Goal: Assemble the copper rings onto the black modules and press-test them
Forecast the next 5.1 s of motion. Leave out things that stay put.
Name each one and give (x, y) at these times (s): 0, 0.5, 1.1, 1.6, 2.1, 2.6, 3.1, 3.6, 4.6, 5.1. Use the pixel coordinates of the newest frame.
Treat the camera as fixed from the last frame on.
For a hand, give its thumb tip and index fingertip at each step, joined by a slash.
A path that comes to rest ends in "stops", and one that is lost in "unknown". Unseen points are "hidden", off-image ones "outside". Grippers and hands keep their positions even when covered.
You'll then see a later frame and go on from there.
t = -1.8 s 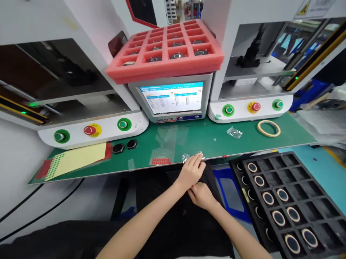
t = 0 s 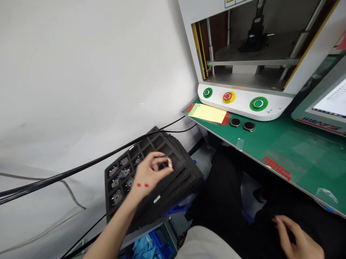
copper-ringed black watch module: (165, 163) outside outside outside outside outside outside outside outside outside
left hand: (169, 166)/(160, 156) outside/(276, 227) outside outside/(309, 230) outside/(312, 235) outside/(323, 243) outside/(315, 238) (308, 258)/(327, 258) outside outside
right hand: (278, 223)/(277, 218) outside outside/(324, 236) outside outside outside outside outside/(312, 252) outside/(318, 253) outside

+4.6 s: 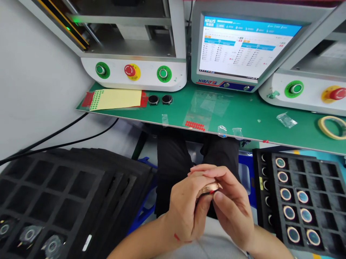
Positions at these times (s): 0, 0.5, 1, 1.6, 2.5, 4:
copper-ringed black watch module: (208, 190) (213, 188) (204, 190) (206, 205) (219, 121) (215, 112)
left hand: (210, 195)/(222, 183) (215, 192)/(223, 180) (203, 183)/(215, 195) (201, 178)/(215, 206) (199, 133)/(205, 141) (169, 143)/(173, 168)
right hand: (217, 193)/(207, 177) (217, 187)/(212, 178) (222, 204)/(213, 172) (206, 225)/(220, 195) (213, 130)/(226, 122) (181, 182)/(174, 186)

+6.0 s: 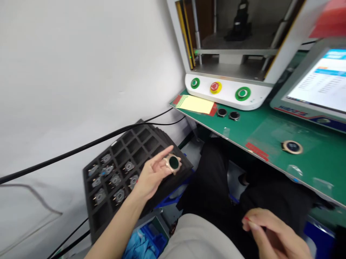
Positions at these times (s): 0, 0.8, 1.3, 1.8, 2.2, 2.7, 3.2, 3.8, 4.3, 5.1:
copper-ringed black watch module: (173, 163) (256, 210) (245, 220) (252, 231) (253, 234) (251, 234) (254, 223) (241, 201) (242, 198) (259, 213)
left hand: (174, 170)/(173, 147) (263, 219)/(273, 198) (251, 250)/(262, 197) outside/(288, 215) (270, 252)/(291, 214) (270, 251)/(282, 215) (265, 239)/(278, 202) (253, 193)/(257, 205) (255, 192)/(260, 205) (271, 218)/(294, 217)
right hand: (249, 219)/(249, 221) (275, 210)/(295, 189) (268, 216)/(296, 190) (292, 240)/(286, 245) (283, 235)/(285, 247) (277, 233)/(284, 246) (296, 236)/(288, 232) (322, 254)/(322, 253) (271, 213)/(281, 208) (277, 214)/(273, 200)

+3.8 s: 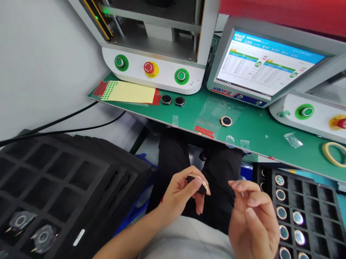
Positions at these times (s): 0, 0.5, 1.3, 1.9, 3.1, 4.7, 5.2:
copper-ringed black watch module: (197, 185) (199, 181) (213, 191) (214, 194) (220, 201) (243, 122) (243, 122)
left hand: (200, 179)/(206, 188) (202, 177)/(209, 186) (215, 198)/(229, 189) (218, 199)/(234, 190) (228, 179)/(238, 206) unknown
right hand: (248, 205)/(248, 205) (217, 189)/(222, 182) (218, 194)/(214, 183) (225, 185)/(217, 184) (216, 231)/(254, 196) outside unknown

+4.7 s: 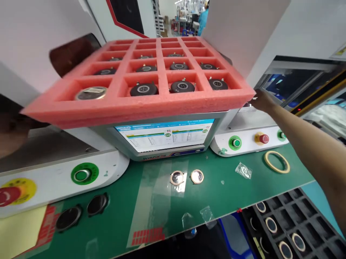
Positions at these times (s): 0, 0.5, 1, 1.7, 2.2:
copper-ringed black watch module: (177, 178) (177, 178) (177, 178) (176, 176) (147, 193)

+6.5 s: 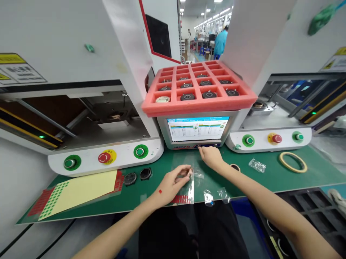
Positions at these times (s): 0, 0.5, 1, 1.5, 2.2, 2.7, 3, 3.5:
copper-ringed black watch module: (184, 174) (208, 253) outside outside outside (175, 242) (177, 244) (184, 231)
left hand: (188, 176)/(194, 169) (212, 250)/(214, 240) outside outside outside (172, 246)/(174, 230) (176, 251)/(179, 232) (183, 235)/(183, 220)

